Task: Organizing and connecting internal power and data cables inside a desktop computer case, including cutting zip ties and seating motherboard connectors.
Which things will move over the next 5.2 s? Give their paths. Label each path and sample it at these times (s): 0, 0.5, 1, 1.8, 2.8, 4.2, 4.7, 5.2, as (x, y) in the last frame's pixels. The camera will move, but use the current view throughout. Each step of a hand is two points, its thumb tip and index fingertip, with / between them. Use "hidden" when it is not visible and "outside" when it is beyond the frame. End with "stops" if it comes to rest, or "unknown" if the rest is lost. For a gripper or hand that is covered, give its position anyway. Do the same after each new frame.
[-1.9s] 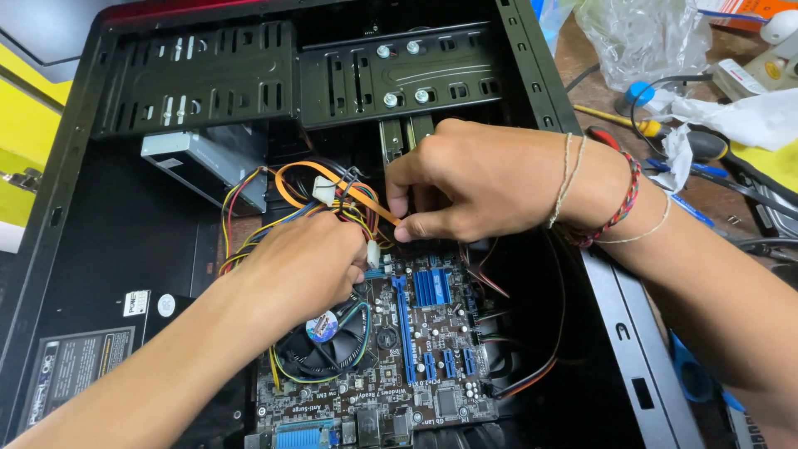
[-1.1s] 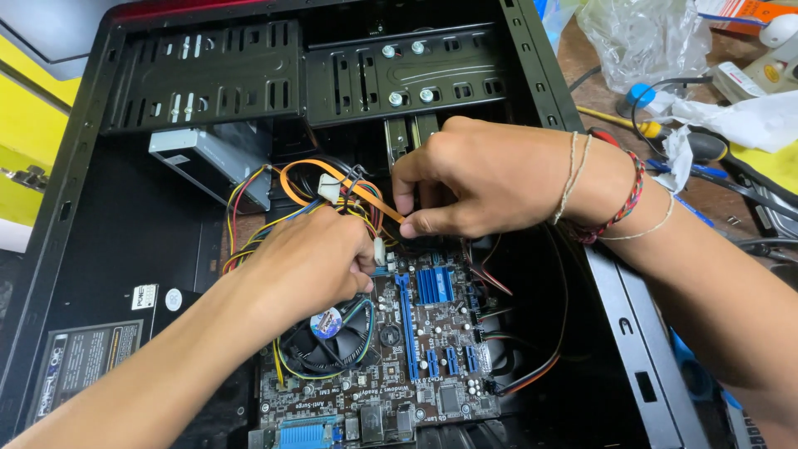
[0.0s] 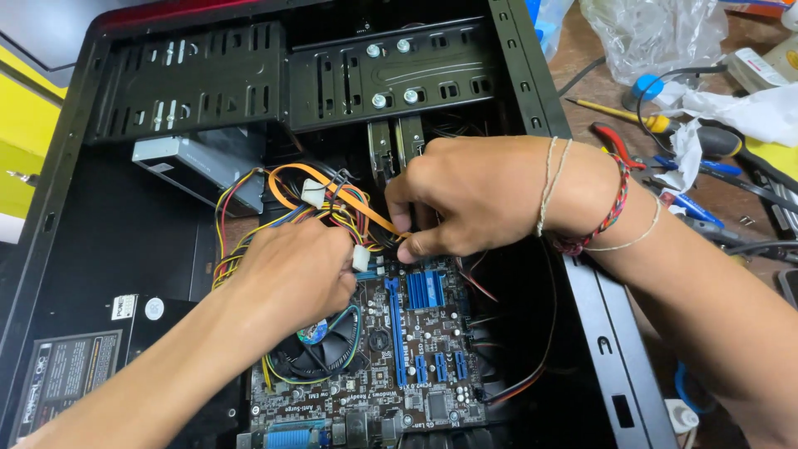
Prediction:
left hand: (340, 273)/(324, 270) (357, 284)/(324, 289) (329, 283)/(341, 297) (323, 276)/(335, 292) (348, 288)/(334, 279) (354, 284)/(340, 264) (351, 288)/(337, 288) (317, 283)/(328, 289)

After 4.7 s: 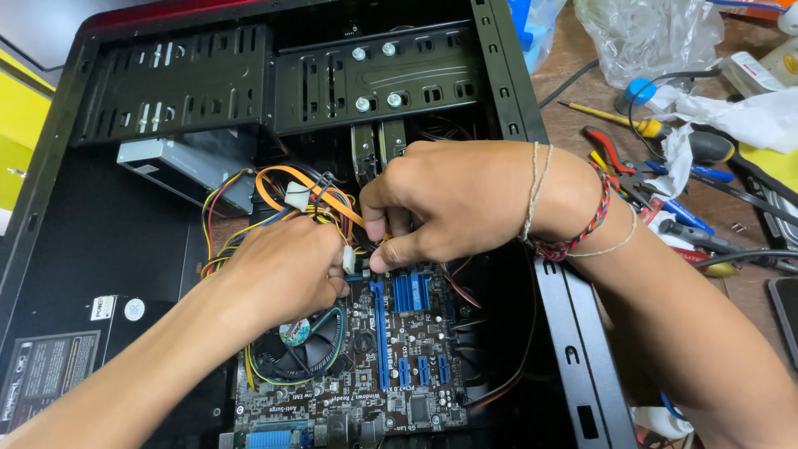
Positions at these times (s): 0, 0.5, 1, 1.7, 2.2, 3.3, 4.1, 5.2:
left hand: (335, 290)/(320, 290) (300, 285)/(311, 291) (300, 282)/(312, 294) (337, 279)/(312, 281) (317, 277)/(309, 295) (339, 289)/(316, 282) (334, 284)/(313, 276) (346, 283)/(318, 285)

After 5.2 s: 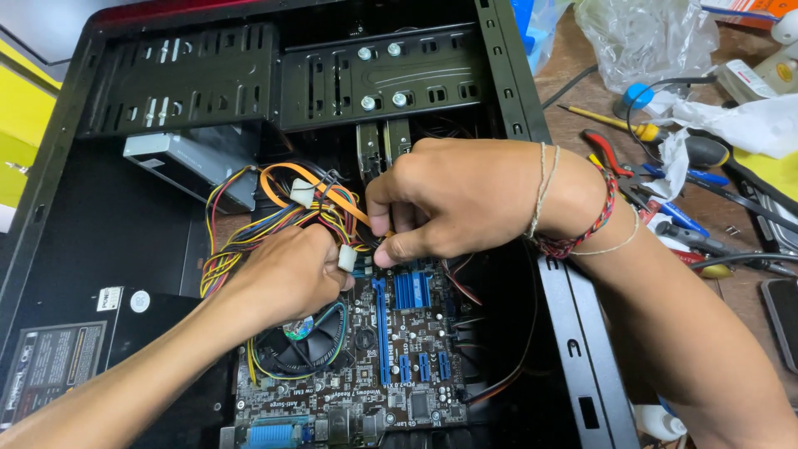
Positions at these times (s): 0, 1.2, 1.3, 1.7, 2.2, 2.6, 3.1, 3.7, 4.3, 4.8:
left hand: (350, 280)/(323, 281) (342, 287)/(334, 287) (344, 287)/(316, 283) (341, 283)/(322, 266) (351, 291)/(332, 264) (339, 284)/(323, 272) (348, 287)/(332, 295) (320, 276)/(331, 295) (351, 294)/(326, 292) (328, 268)/(318, 262)
right hand: (382, 265)/(395, 242) (390, 267)/(395, 242) (390, 269)/(395, 245) (390, 269)/(400, 247) (396, 279)/(398, 253) (401, 282)/(401, 258) (398, 285)/(398, 264) (395, 284)/(390, 262) stops

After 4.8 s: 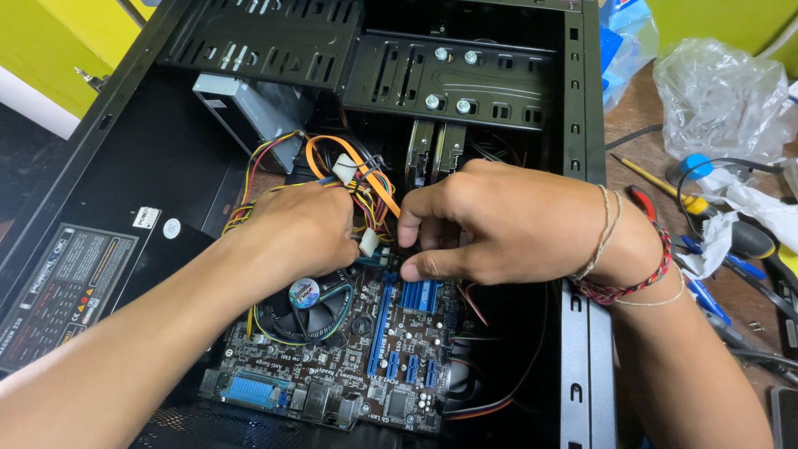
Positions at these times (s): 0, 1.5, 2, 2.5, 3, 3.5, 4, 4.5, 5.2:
left hand: (345, 247)/(336, 238) (298, 254)/(300, 239) (313, 245)/(317, 243) (306, 290)/(313, 266) (314, 309)/(333, 249) (313, 317)/(329, 250) (307, 254)/(318, 251) (330, 267)/(342, 232) (318, 276)/(311, 279)
right hand: (407, 280)/(410, 258) (433, 261)/(436, 274) (425, 281)/(443, 276) (435, 325)/(358, 265) (424, 290)/(359, 266) (430, 304)/(359, 266) (435, 300)/(359, 264) (449, 322)/(370, 268) (446, 319)/(441, 301)

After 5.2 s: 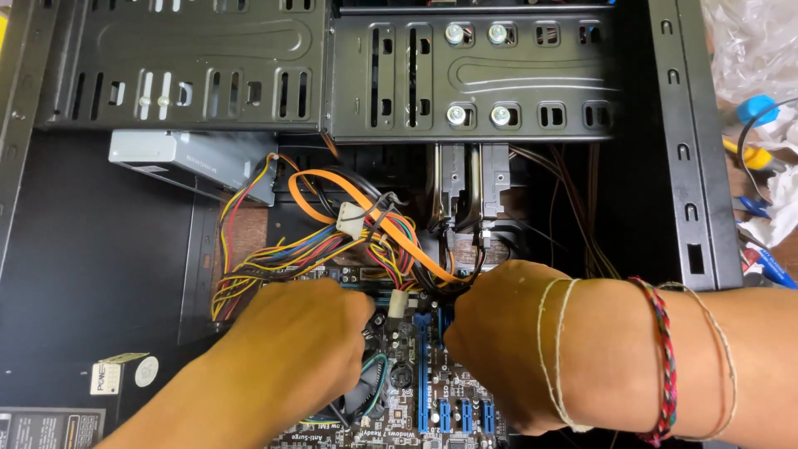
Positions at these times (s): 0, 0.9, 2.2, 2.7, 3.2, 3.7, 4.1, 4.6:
left hand: (340, 344)/(333, 349) (325, 344)/(328, 347) (333, 319)/(349, 312) (342, 326)/(347, 325) (339, 334)/(330, 338) (347, 332)/(349, 333) (342, 331)/(333, 327) (371, 322)/(354, 325)
right hand: (518, 403)/(497, 360) (524, 389)/(504, 362) (487, 396)/(453, 337) (486, 396)/(457, 336) (487, 397)/(467, 340) (489, 398)/(478, 341) (486, 400)/(448, 335) (487, 399)/(449, 335)

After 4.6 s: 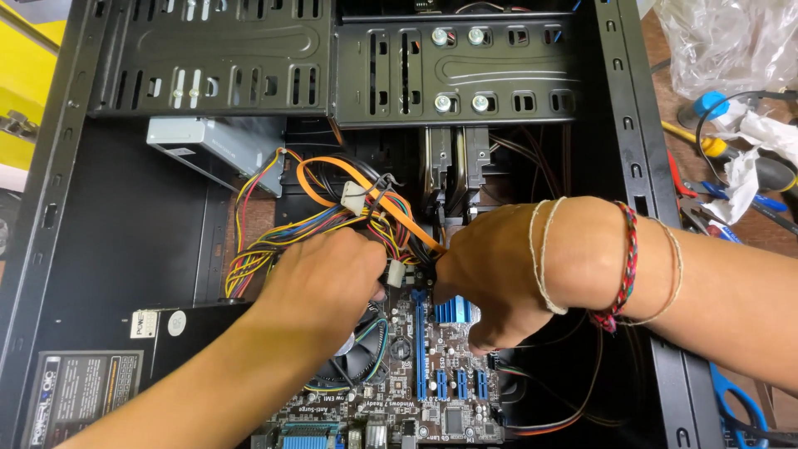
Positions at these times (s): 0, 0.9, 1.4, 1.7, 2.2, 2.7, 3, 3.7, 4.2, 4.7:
left hand: (372, 295)/(357, 298) (374, 294)/(356, 295) (367, 295)/(371, 299) (381, 293)/(351, 281) (370, 299)/(366, 289) (369, 290)/(355, 298) (359, 289)/(352, 286) (358, 291)/(340, 293) (365, 290)/(357, 285) (322, 306)/(327, 310)
right hand: (477, 348)/(443, 302) (478, 346)/(442, 297) (475, 347)/(437, 298) (474, 346)/(445, 299) (473, 350)/(444, 300) (474, 349)/(453, 305) (472, 349)/(441, 298) (472, 348)/(453, 305) (471, 348)/(442, 297) (471, 348)/(416, 309)

